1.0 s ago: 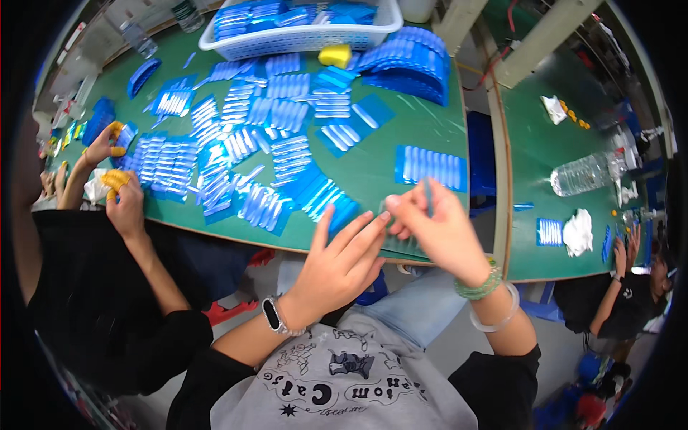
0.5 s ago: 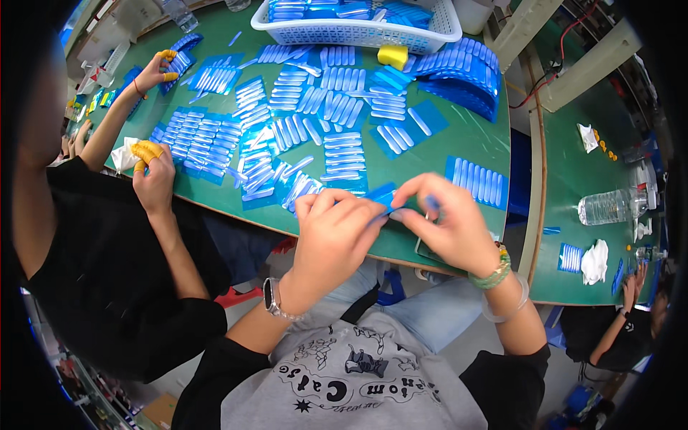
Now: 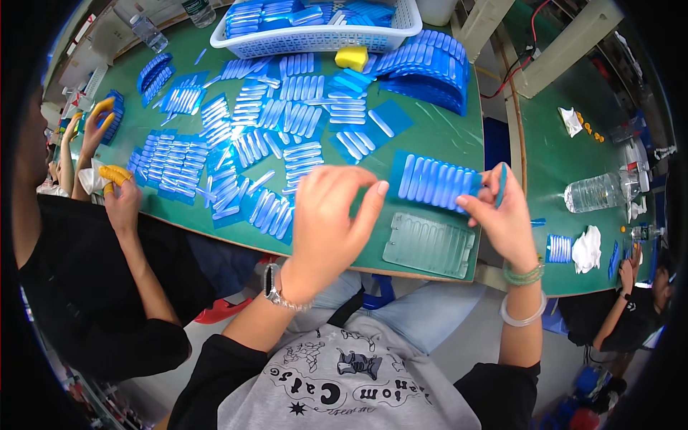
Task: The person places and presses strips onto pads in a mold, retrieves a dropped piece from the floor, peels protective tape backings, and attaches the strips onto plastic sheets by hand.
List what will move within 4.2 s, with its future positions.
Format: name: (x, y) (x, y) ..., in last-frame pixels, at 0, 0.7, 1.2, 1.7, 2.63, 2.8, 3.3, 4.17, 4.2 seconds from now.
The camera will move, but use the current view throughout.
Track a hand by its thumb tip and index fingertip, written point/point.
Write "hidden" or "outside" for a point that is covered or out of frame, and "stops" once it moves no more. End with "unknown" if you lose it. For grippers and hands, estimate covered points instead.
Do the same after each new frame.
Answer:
teal stick tool: (501, 186) (412, 154) (395, 129) (438, 183) (440, 224) (431, 226) (411, 316) (517, 243) (515, 239)
blue plastic sheet full of strips: (434, 182) (433, 189) (432, 196) stops
blue plastic sheet with a few strips: (370, 132) (370, 171) (359, 188) (335, 213) (361, 255) (357, 263) (366, 261) (330, 236) (331, 230)
pale blue strip: (381, 123) (380, 161) (380, 173) (356, 216) (374, 265) (369, 272) (354, 271) (417, 251) (418, 251)
left hand: (378, 191)/(373, 173) (356, 202)/(338, 164) (351, 207)/(336, 149) (334, 244)/(269, 180) (360, 272)/(314, 209) (355, 275)/(317, 215) (349, 266)/(317, 202) (311, 233)/(291, 190) (312, 232)/(299, 194)
right hand: (460, 198)/(489, 190) (403, 175)/(395, 146) (386, 175)/(397, 148) (364, 202)/(422, 191) (388, 250)/(433, 236) (383, 255)/(425, 241) (386, 287)/(404, 286) (430, 256)/(481, 261) (432, 253)/(485, 257)

